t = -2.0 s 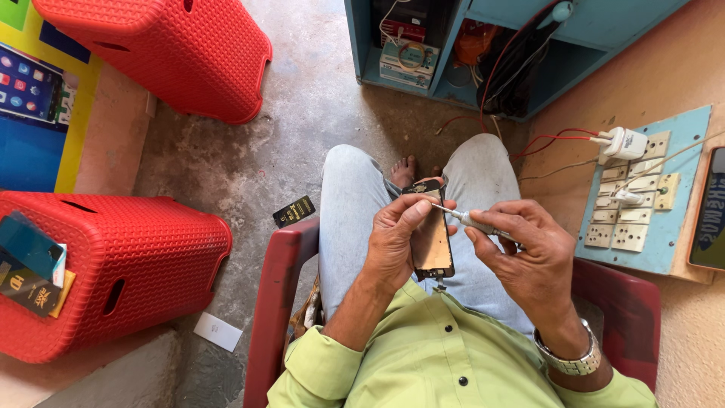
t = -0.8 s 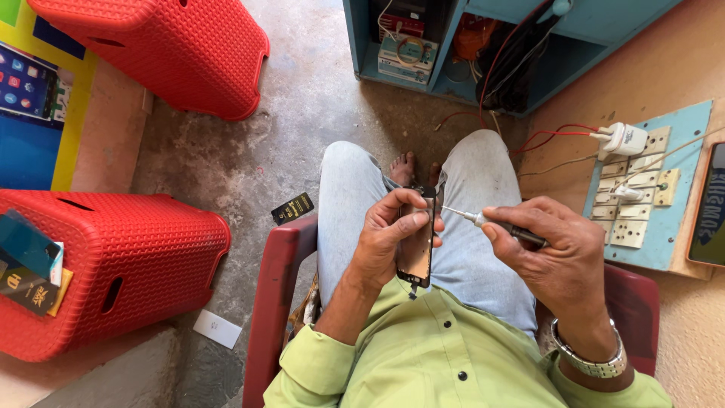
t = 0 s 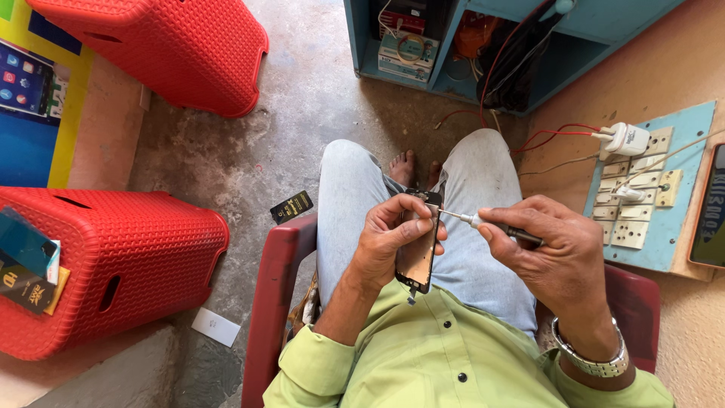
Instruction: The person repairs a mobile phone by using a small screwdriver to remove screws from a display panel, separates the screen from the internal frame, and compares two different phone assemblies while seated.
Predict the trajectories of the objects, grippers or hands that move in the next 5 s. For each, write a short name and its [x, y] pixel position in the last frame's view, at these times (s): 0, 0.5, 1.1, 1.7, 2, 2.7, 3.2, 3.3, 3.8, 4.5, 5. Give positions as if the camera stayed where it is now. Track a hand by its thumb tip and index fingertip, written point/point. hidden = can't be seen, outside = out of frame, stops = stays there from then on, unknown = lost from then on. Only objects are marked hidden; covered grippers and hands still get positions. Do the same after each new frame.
small precision screwdriver: [491, 227] [490, 226] [491, 227] [486, 224] [486, 224] [485, 223] [485, 224] [483, 222] [481, 221] [476, 220] [474, 219]
right hand: [483, 229]/[486, 208] [484, 228]/[485, 209] [478, 232]/[486, 213] [475, 226]/[485, 212] [474, 228]/[484, 211] [474, 225]/[484, 211] [469, 228]/[481, 212] [469, 225]/[479, 215] [467, 227]/[477, 211] [464, 226]/[471, 212] [463, 225]/[465, 201]

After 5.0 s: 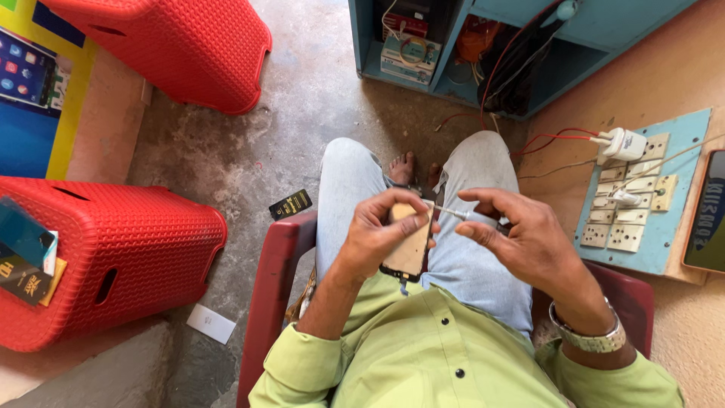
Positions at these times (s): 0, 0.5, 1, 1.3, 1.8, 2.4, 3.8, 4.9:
phone display panel with metal backplate: [407, 236] [414, 184] [414, 182] [421, 162] [466, 145] [451, 89] [445, 97] [444, 97]
small precision screwdriver: [476, 219] [471, 218] [489, 190] [483, 183] [533, 113] outside outside outside
left hand: [421, 217]/[423, 208] [424, 160]/[380, 110] [396, 173]/[351, 133] [401, 167]/[374, 149] [468, 126]/[473, 120] [454, 68]/[458, 58] [449, 80]/[441, 55] [446, 80]/[439, 54]
right hand: [465, 225]/[467, 201] [453, 208]/[447, 208] [488, 169]/[462, 183] [462, 177]/[462, 170] [511, 108]/[500, 104] outside outside outside

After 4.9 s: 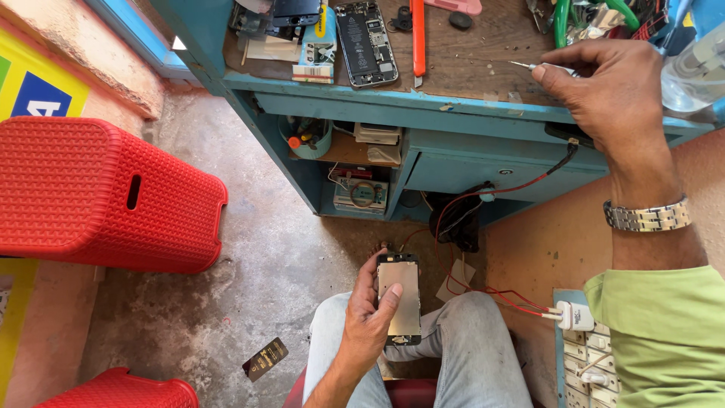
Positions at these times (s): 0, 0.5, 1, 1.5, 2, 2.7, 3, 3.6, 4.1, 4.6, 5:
phone display panel with metal backplate: [399, 299] [397, 297] [396, 294] [408, 305] [401, 318] [402, 327] [402, 327] [406, 330] [400, 330] stops
small precision screwdriver: [554, 70] [553, 72] [554, 98] [465, 292] [457, 326] [453, 332] [458, 334] [458, 343] [462, 341] [459, 320] [457, 318]
left hand: [397, 287]/[387, 253] [397, 283]/[376, 242] [395, 282]/[367, 238] [406, 300]/[416, 286] [407, 315]/[410, 303] [408, 320]/[411, 313] [406, 321]/[412, 314] [408, 323]/[415, 318] [407, 326]/[411, 315] [409, 331]/[412, 321] [411, 331]/[413, 321]
right hand: [540, 71]/[546, 60] [541, 73]/[547, 61] [541, 95]/[546, 80] [456, 297]/[455, 280] [447, 329]/[446, 310] [443, 337]/[441, 318] [449, 338]/[452, 319] [447, 348]/[450, 328] [450, 344]/[455, 325] [447, 320]/[454, 303] [445, 318]/[451, 301]

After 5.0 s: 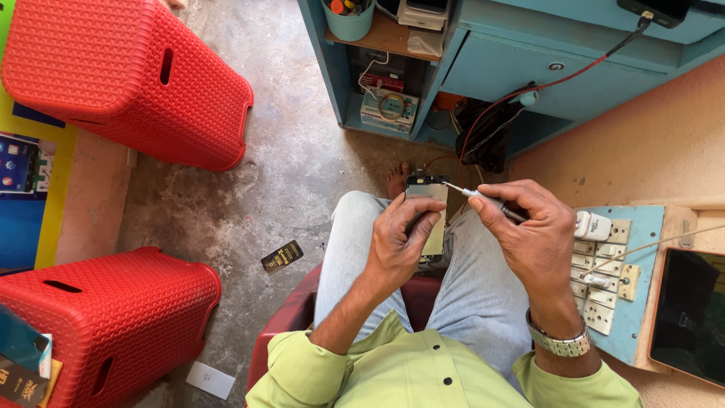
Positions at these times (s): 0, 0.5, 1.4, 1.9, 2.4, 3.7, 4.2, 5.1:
small precision screwdriver: [487, 203] [487, 202] [477, 222] [483, 218] [481, 204] [470, 207] stops
left hand: [437, 215]/[440, 206] [435, 215]/[439, 206] [429, 209]/[432, 205] [429, 213]/[431, 204] [430, 213]/[434, 202] [422, 219]/[434, 201] stops
right hand: [475, 201]/[484, 187] [474, 202]/[484, 187] [464, 227]/[472, 210] [472, 218]/[479, 202] [469, 201]/[479, 186] [460, 199]/[470, 193] [456, 202]/[465, 189] [457, 196]/[463, 190]

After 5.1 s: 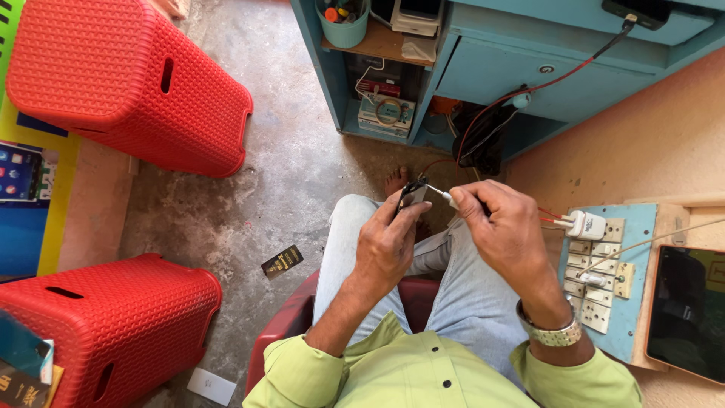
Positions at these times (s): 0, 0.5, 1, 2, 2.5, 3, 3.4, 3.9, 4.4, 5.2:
phone display panel with metal backplate: [410, 211] [410, 210] [402, 213] [406, 186] [403, 185] [402, 186] [400, 186] [399, 187] [410, 189] [411, 199]
small precision screwdriver: [460, 204] [464, 202] [539, 126] outside outside outside outside outside [489, 161] [470, 200]
left hand: [413, 218]/[426, 202] [417, 214]/[424, 201] [410, 206]/[415, 195] [416, 177]/[420, 171] [413, 179]/[417, 173] [411, 180]/[416, 173] [411, 180]/[415, 173] [409, 180]/[414, 172] [421, 182]/[423, 170] [414, 188]/[424, 183]
right hand: [450, 197]/[455, 191] [452, 195]/[460, 189] [531, 114]/[533, 109] outside outside outside outside outside [473, 167]/[470, 151] [452, 203]/[455, 187]

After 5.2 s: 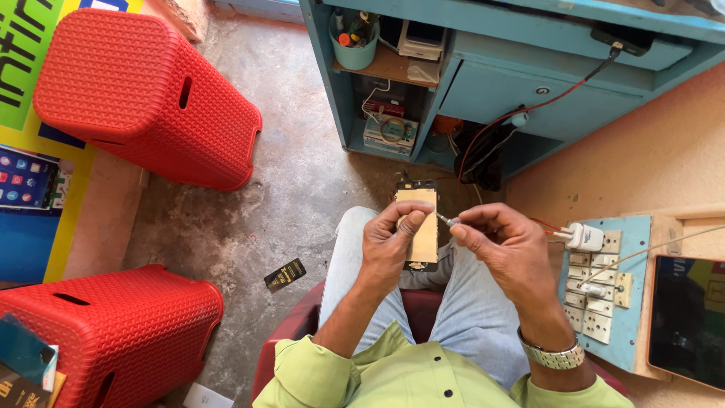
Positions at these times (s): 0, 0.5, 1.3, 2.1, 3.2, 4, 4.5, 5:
phone display panel with metal backplate: [417, 226] [418, 227] [412, 225] [412, 219] [422, 210] [422, 217] stops
small precision screwdriver: [473, 229] [470, 230] [468, 218] [470, 218] [468, 210] [471, 224] [470, 226] [477, 228]
left hand: [420, 216]/[430, 211] [421, 219]/[429, 212] [424, 223]/[428, 209] [423, 219]/[427, 205] [423, 197]/[434, 193] [431, 208]/[436, 202] [429, 212]/[435, 209] [428, 210]/[433, 210]
right hand: [457, 231]/[460, 216] [455, 232]/[458, 218] [456, 214]/[466, 206] [457, 216]/[469, 207] [453, 212]/[465, 203] [454, 225]/[466, 212] [457, 228]/[467, 215] [465, 228]/[473, 215]

